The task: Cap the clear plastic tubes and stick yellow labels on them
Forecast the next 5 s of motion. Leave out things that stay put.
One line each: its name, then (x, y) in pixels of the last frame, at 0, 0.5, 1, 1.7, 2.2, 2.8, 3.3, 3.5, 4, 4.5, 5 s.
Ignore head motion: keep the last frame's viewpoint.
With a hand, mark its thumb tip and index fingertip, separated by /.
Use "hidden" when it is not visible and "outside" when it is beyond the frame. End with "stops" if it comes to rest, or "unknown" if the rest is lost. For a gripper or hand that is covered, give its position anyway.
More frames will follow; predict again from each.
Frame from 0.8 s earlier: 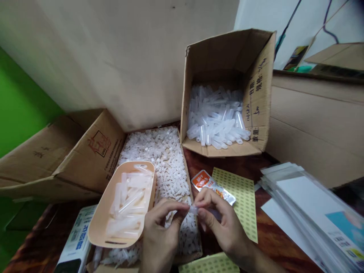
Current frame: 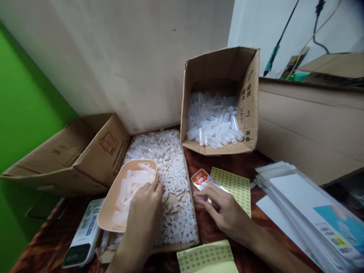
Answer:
clear plastic tube: (206, 200) (205, 205) (202, 201) (203, 203) (202, 202) (202, 206) (202, 210) (210, 198) (213, 239) (214, 207) (209, 214)
partly used yellow label sheet: (207, 261) (207, 261) (207, 261) (207, 261) (207, 261) (207, 261) (207, 261) (207, 261) outside (197, 236) (199, 247)
small white plastic cap: hidden (189, 202) (188, 201) (186, 206) (185, 204) (185, 206) (185, 213) (196, 208) hidden hidden hidden
left hand: (158, 194)/(165, 193) (187, 204)/(189, 201) (185, 205)/(192, 207) (189, 208)/(191, 202) (187, 205)/(188, 199) (187, 207)/(189, 207) (188, 212)/(190, 212) (181, 204)/(182, 191) (180, 204)/(185, 207) (186, 209)/(192, 212) (188, 210)/(191, 215)
right hand: (200, 200)/(193, 197) (204, 210)/(194, 205) (205, 204)/(194, 200) (198, 203)/(196, 204) (199, 203)/(196, 202) (198, 205)/(196, 205) (196, 207)/(196, 210) (208, 195)/(207, 202) (207, 243)/(215, 251) (199, 214)/(196, 211) (196, 213)/(194, 217)

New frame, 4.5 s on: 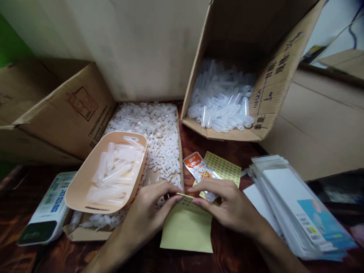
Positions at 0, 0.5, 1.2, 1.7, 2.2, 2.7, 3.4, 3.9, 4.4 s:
clear plastic tube: (209, 196) (203, 203) (201, 209) (200, 211) (196, 203) (193, 205) (191, 206) (203, 188) hidden
partly used yellow label sheet: (188, 225) (187, 234) (194, 242) (194, 242) (181, 243) stops
left hand: (178, 196)/(184, 199) (179, 196)/(182, 202) (180, 199)/(186, 206) (178, 201)/(182, 207) (179, 201)/(185, 208) (185, 201)/(188, 208) (185, 202)/(187, 201) (176, 189)/(178, 188) (166, 187)/(175, 183)
right hand: (192, 201)/(188, 198) (188, 201)/(186, 204) (192, 205)/(188, 212) (192, 208)/(187, 214) (180, 207)/(182, 207) (183, 208)/(185, 212) (185, 209)/(183, 212) (204, 182)/(199, 188) (129, 136)/(122, 129)

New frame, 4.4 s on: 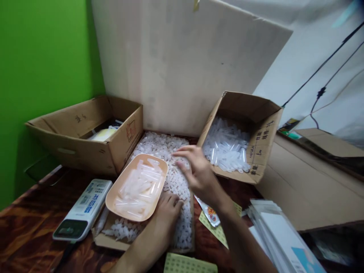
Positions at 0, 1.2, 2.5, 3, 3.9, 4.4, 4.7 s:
clear plastic tube: hidden (210, 198) (210, 218) (213, 221) (224, 216) (217, 214) (209, 214)
left hand: (178, 209)/(187, 206) (191, 206)/(193, 204) (203, 217)/(190, 220) (202, 219)/(195, 223) (190, 170)/(194, 172) (205, 200)/(196, 207) (200, 212)/(198, 210)
right hand: (179, 161)/(173, 155) (207, 201)/(211, 185) (206, 214)/(203, 218) (204, 218)/(200, 217) (212, 212)/(211, 213) (208, 212)/(207, 208) (208, 216)/(204, 210)

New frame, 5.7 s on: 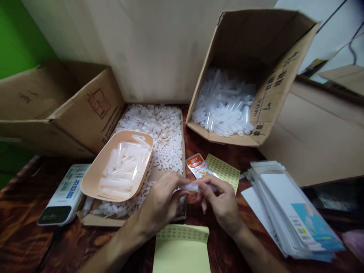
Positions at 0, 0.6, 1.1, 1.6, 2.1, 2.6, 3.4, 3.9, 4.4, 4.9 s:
clear plastic tube: (197, 187) (197, 192) (227, 182) (201, 197) (206, 196) (203, 200) (199, 204) (198, 200) (196, 196) (195, 197)
partly used yellow label sheet: (181, 250) (181, 250) (195, 237) (203, 221) (198, 220) (201, 222) (201, 227) (200, 229) (194, 233) (194, 233)
left hand: (184, 189)/(189, 189) (190, 196)/(185, 199) (168, 214)/(170, 220) (186, 191)/(184, 197) (186, 189)/(187, 195) (185, 191)/(189, 195) (183, 191)/(187, 196) (181, 190)/(185, 197) (190, 191)/(193, 197) (190, 194)/(193, 199)
right hand: (198, 184)/(193, 188) (198, 184)/(195, 193) (221, 178)/(215, 190) (199, 195)/(198, 200) (195, 190)/(191, 194) (198, 193)/(192, 200) (200, 200)/(194, 206) (193, 197)/(189, 203) (187, 196)/(187, 199) (189, 198)/(184, 198)

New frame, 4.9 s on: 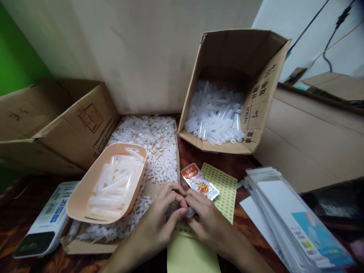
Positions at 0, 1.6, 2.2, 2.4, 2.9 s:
right hand: (184, 213)/(179, 214) (134, 162)/(130, 155) (208, 140)/(210, 141) (211, 139)/(213, 135) (210, 140)/(211, 140)

